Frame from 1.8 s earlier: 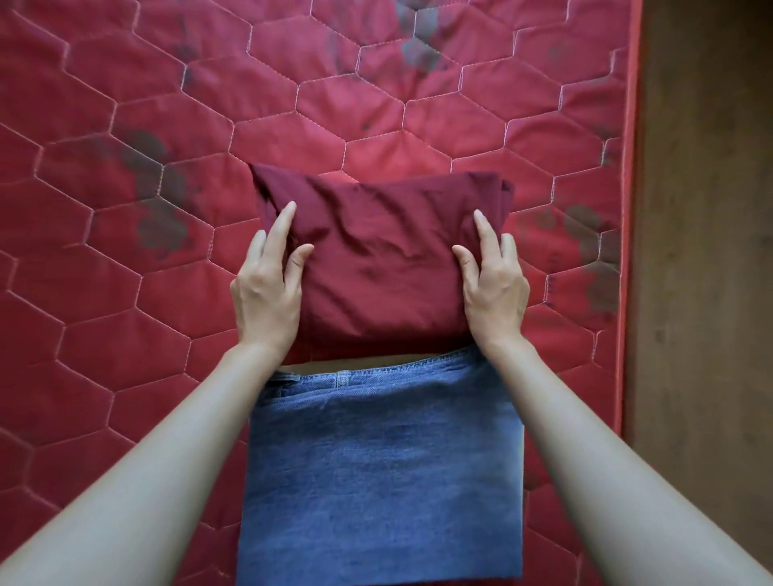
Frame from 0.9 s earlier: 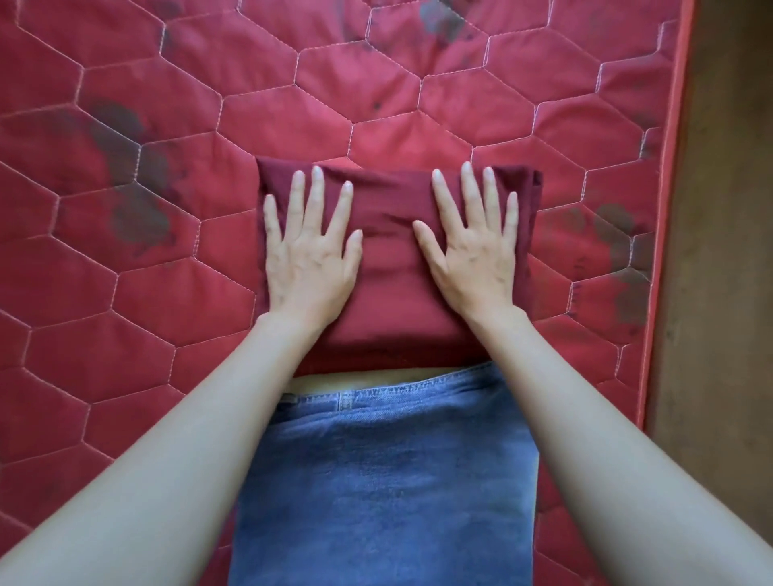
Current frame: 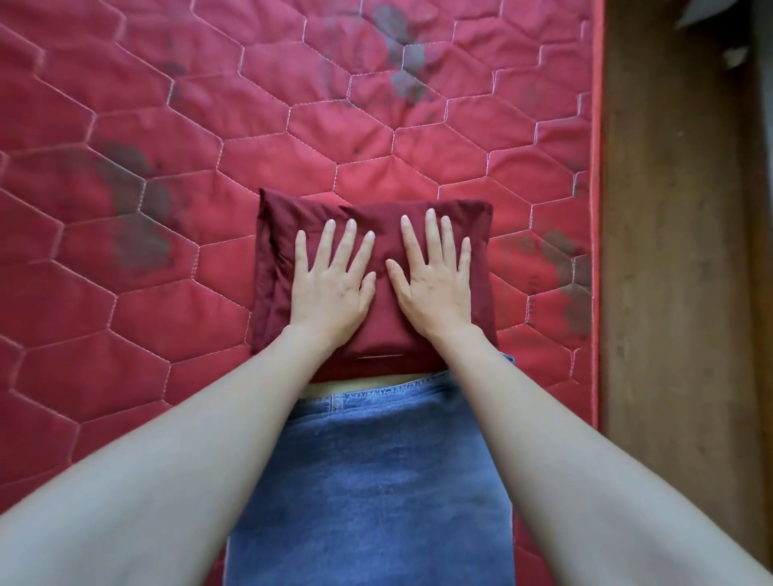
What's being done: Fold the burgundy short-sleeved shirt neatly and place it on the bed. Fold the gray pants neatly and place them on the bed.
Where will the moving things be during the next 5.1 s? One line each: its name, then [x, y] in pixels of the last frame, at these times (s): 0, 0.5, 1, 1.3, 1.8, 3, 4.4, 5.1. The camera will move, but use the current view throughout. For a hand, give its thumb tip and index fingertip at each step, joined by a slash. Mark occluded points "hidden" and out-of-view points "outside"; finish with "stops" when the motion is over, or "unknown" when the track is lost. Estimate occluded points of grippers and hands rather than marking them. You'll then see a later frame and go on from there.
left hand: [370, 274]/[365, 234] [6, 335]/[5, 294] outside outside outside unknown
right hand: [393, 263]/[408, 219] [150, 312]/[176, 285] outside outside outside outside outside outside

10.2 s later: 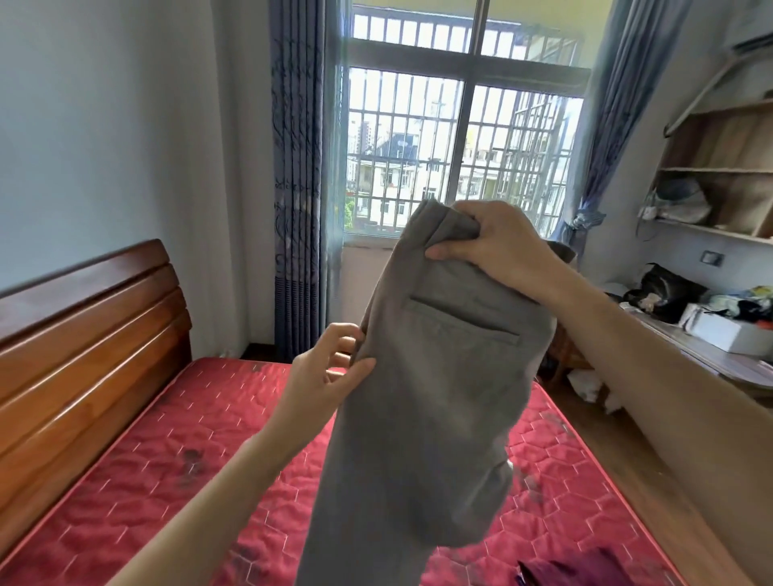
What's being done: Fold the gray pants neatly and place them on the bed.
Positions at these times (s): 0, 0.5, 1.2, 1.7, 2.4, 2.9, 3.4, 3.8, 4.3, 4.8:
gray pants: [405, 453] [393, 443] [278, 548] [290, 527] [296, 554] [297, 565] [292, 572] outside outside outside
left hand: [374, 360]/[368, 342] [361, 439]/[359, 444] [229, 576]/[229, 580] [252, 520]/[253, 523] [244, 534]/[238, 529] [256, 535]/[247, 519] [256, 535]/[249, 518] [257, 533]/[250, 517] outside outside
right hand: [421, 250]/[445, 242] [436, 224]/[462, 217] [309, 368]/[325, 359] [310, 402]/[314, 400] [290, 443]/[296, 426] [292, 452]/[290, 442] [320, 488]/[319, 474] [306, 532]/[304, 518] outside/[312, 579] outside

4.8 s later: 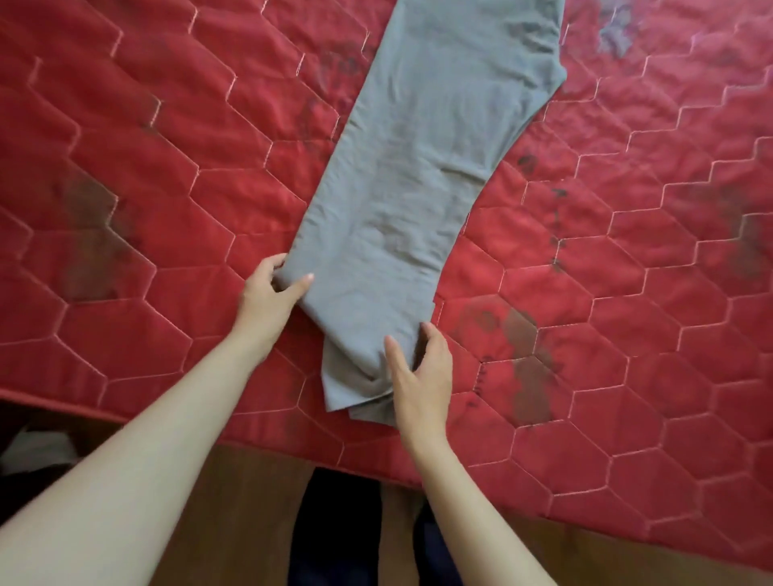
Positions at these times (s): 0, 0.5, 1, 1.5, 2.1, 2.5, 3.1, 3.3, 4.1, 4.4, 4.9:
gray pants: [417, 151] [418, 151] [424, 142] [417, 157] [411, 170] [413, 194] [422, 182] stops
left hand: [309, 279]/[293, 259] [317, 274]/[312, 255] [352, 320]/[341, 297] [326, 355]/[328, 365] [313, 422]/[307, 421] [216, 477]/[219, 471] [312, 353]/[334, 312] [363, 273]/[376, 235] [408, 156]/[418, 120] [426, 95]/[432, 60] [449, 26]/outside
right hand: [389, 340]/[420, 319] [422, 392]/[422, 396] [449, 337]/[459, 327] [434, 376]/[443, 375] [422, 445]/[429, 440] [356, 544]/[362, 543] [375, 362]/[390, 330] [381, 265]/[394, 234] [426, 166]/[445, 140] [463, 162]/[490, 141] [530, 87]/[556, 66]

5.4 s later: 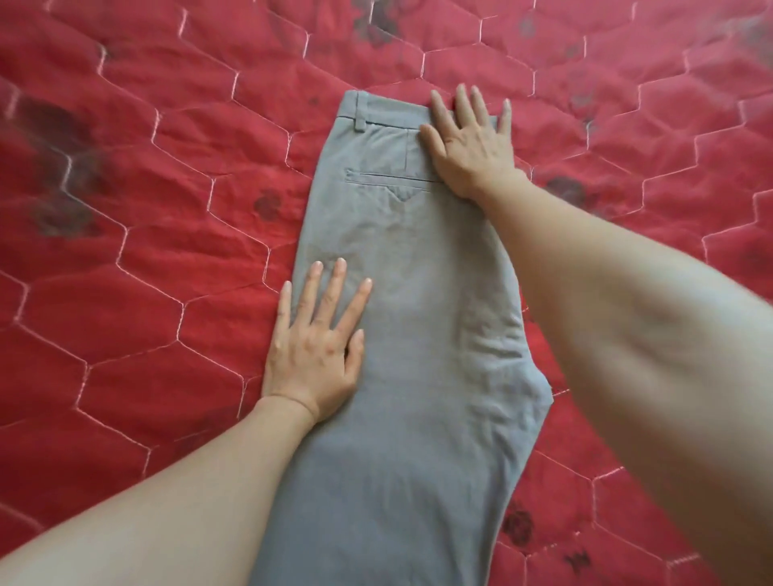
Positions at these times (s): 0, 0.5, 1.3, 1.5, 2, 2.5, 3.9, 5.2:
gray pants: [399, 441] [399, 441] [399, 441] [399, 441] [399, 441] [399, 441] [388, 438] [378, 449]
left hand: [354, 330]/[361, 279] [356, 329]/[362, 278] [351, 372]/[344, 319] outside/[308, 514] outside outside outside [252, 577]/[257, 538]
right hand: [426, 128]/[438, 95] [540, 341]/[566, 307] [376, 432]/[397, 380] [390, 562]/[411, 506] outside outside outside outside/[431, 567]

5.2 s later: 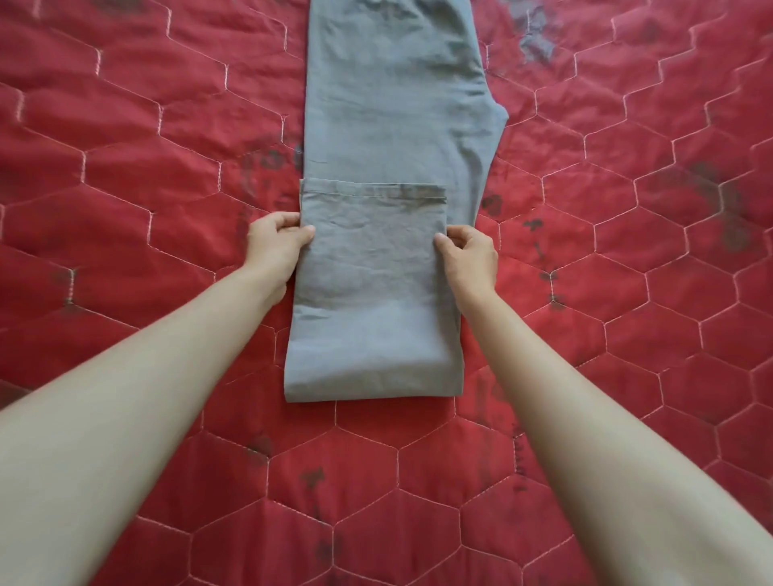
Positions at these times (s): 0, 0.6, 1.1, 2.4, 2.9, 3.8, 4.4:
gray pants: [386, 193] [387, 180] [387, 180] [387, 180] [388, 170] [415, 408] [397, 296]
left hand: [312, 232]/[310, 220] [342, 244]/[343, 206] [353, 355]/[338, 315] [334, 387]/[329, 337] [301, 345]/[311, 344] outside [316, 175]/[298, 155]
right hand: [438, 235]/[435, 232] [421, 230]/[426, 202] [430, 341]/[445, 310] [408, 385]/[412, 337] [450, 360]/[442, 348] outside [424, 142]/[433, 131]

